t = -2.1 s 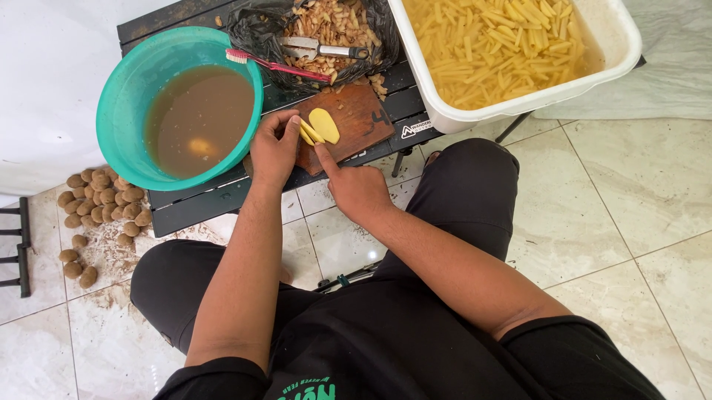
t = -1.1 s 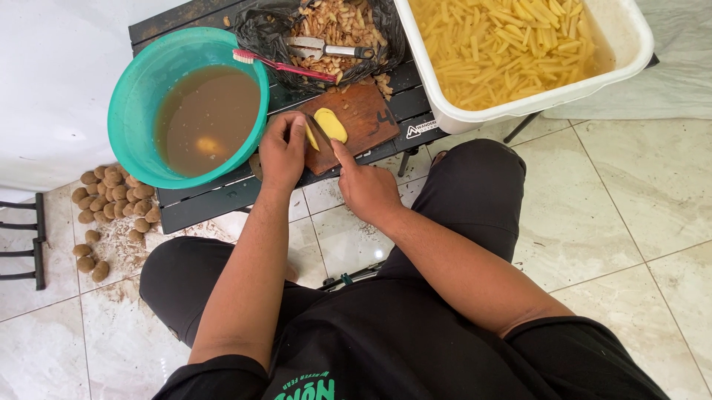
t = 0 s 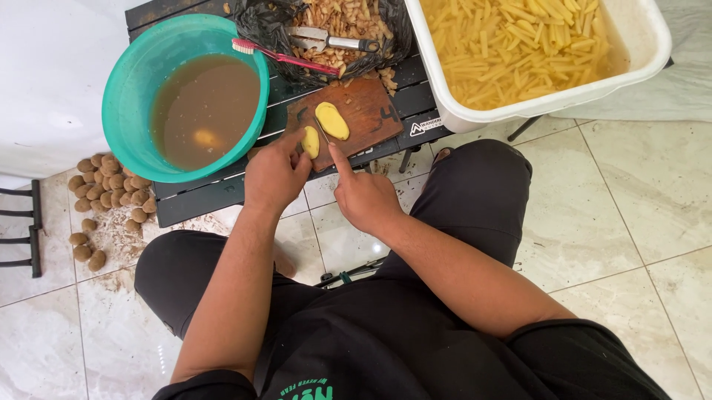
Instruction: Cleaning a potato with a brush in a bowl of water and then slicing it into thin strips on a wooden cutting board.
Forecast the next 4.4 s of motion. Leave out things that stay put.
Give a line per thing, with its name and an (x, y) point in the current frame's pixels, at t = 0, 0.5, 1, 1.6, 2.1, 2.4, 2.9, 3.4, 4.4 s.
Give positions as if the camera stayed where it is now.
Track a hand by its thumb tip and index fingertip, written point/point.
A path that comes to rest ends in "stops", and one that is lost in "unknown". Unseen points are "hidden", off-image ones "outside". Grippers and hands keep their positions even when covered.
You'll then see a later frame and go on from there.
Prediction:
small kitchen knife: (328, 141) (325, 145) (323, 154) (329, 155) (322, 157) stops
right hand: (341, 185)/(333, 146) (338, 190)/(331, 149) (340, 193)/(328, 156) (344, 195)/(339, 160) (338, 200)/(329, 162) (335, 199)/(326, 162) (336, 189)/(331, 154) (339, 195)/(330, 160) (336, 187)/(332, 153)

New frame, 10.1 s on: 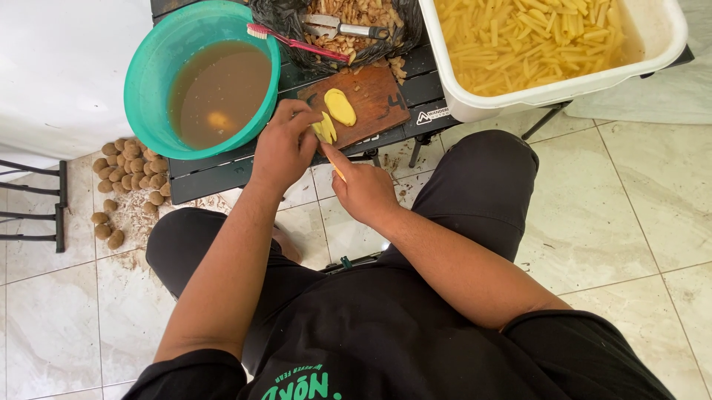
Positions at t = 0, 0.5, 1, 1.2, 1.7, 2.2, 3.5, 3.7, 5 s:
small kitchen knife: (324, 148) (330, 149) (316, 144) (324, 143) (341, 125) (348, 120) (336, 128) (332, 133) (327, 139)
small peeled potato piece: (324, 129) (329, 137) (329, 137) (329, 137) (345, 116) (353, 109) (366, 110) stops
oval potato slice: (342, 109) (345, 107) (348, 104) (351, 106) (311, 66) (327, 120) (309, 122) (309, 120) (316, 120)
oval potato slice: (339, 106) (344, 105) (348, 102) (350, 103) (309, 62) (328, 116) (348, 112) stops
left hand: (308, 130)/(320, 120) (357, 130)/(330, 91) (352, 133)/(352, 85) (361, 113)/(354, 83) (312, 60)/(309, 41) (332, 128)/(318, 103) (318, 138)/(303, 113) (315, 135)/(300, 102) (320, 135)/(309, 107)
right hand: (337, 176)/(325, 147) (339, 172)/(331, 142) (333, 180)/(320, 148) (340, 178)/(329, 144) (353, 164)/(347, 130) (356, 156)/(351, 119) (347, 169)/(342, 131) (344, 175)/(336, 136) (340, 182)/(331, 144)

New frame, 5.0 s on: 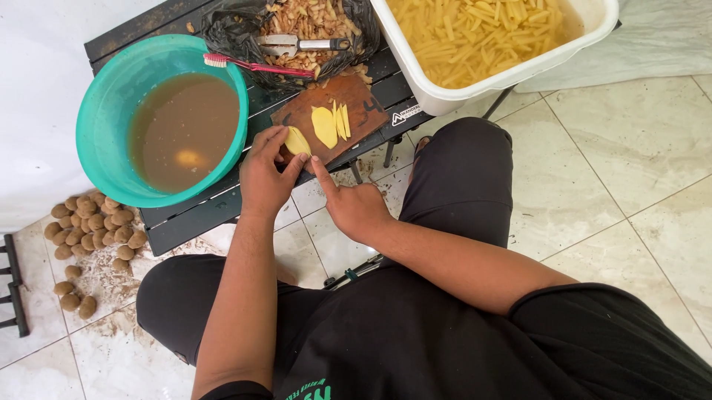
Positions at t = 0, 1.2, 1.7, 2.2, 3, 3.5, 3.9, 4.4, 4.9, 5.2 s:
small kitchen knife: (311, 158) (315, 164) (313, 159) (299, 150) (303, 163) (315, 171) (311, 163) (295, 154) (300, 163) (309, 176)
left hand: (305, 155)/(287, 129) (304, 160)/(286, 137) (301, 159)/(284, 137) (297, 159)/(284, 136) (298, 158)/(283, 137) (298, 159)/(283, 135) (296, 157)/(281, 141) (294, 158)/(282, 143) stops
right hand: (333, 197)/(317, 161) (336, 204)/(322, 168) (330, 195)/(318, 159) (314, 187)/(306, 150) (322, 201)/(309, 166) (339, 214)/(325, 176) (331, 201)/(317, 165) (312, 191)/(304, 155) (320, 204)/(304, 168) (332, 222)/(318, 184)

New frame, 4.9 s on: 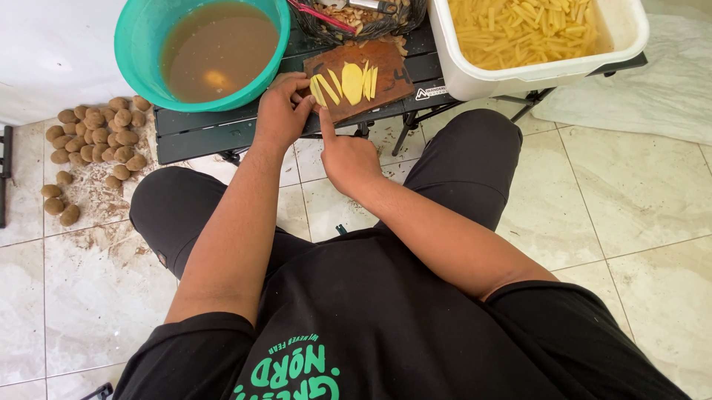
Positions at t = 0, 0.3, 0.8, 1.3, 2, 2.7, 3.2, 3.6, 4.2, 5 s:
small kitchen knife: (322, 104) (327, 119) (330, 113) (362, 110) (367, 109) (351, 101) (343, 95) (336, 87) (335, 94) (346, 84)
oval potato slice: (320, 90) (320, 91) (320, 90) (332, 86) (336, 88) (350, 75) (348, 69) stops
oval potato slice: (352, 82) (352, 82) (352, 82) (352, 82) (324, 63) (326, 95) stops
left hand: (310, 99)/(312, 83) (311, 98)/(312, 83) (311, 100)/(310, 86) (324, 89)/(318, 79) (321, 61)/(328, 42) (318, 82)/(318, 68) (330, 111)/(322, 77) stops
right hand: (330, 149)/(323, 111) (336, 169)/(333, 130) (341, 158)/(337, 120) (374, 146)/(368, 110) (373, 142)/(376, 104) (359, 131)/(355, 96) (353, 129)/(349, 93) (344, 119)/(342, 86) (344, 135)/(340, 99) (354, 126)/(351, 87)

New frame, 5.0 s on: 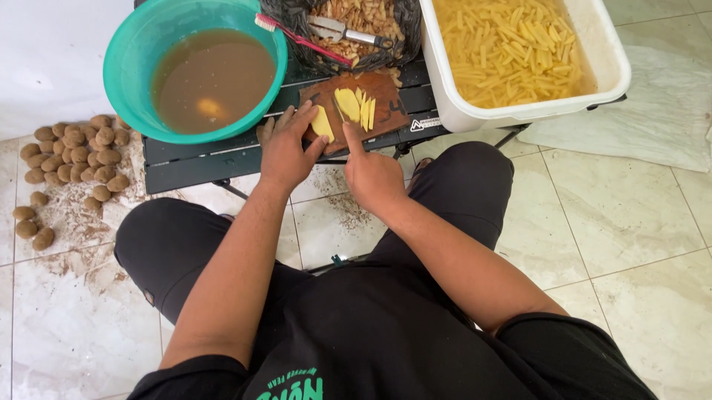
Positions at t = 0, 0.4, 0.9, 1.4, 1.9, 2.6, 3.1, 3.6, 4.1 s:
small kitchen knife: (344, 119) (330, 120) (325, 116) (328, 135) (339, 149) (325, 125) (320, 116) (324, 130) (341, 140)
right hand: (351, 159)/(349, 122) (337, 156)/(336, 121) (330, 150)/(331, 117) (337, 173)/(333, 138) (353, 189)/(348, 153) (334, 159)/(334, 126) (328, 154)/(328, 119) (330, 168)/(329, 134) (353, 182)/(350, 145)

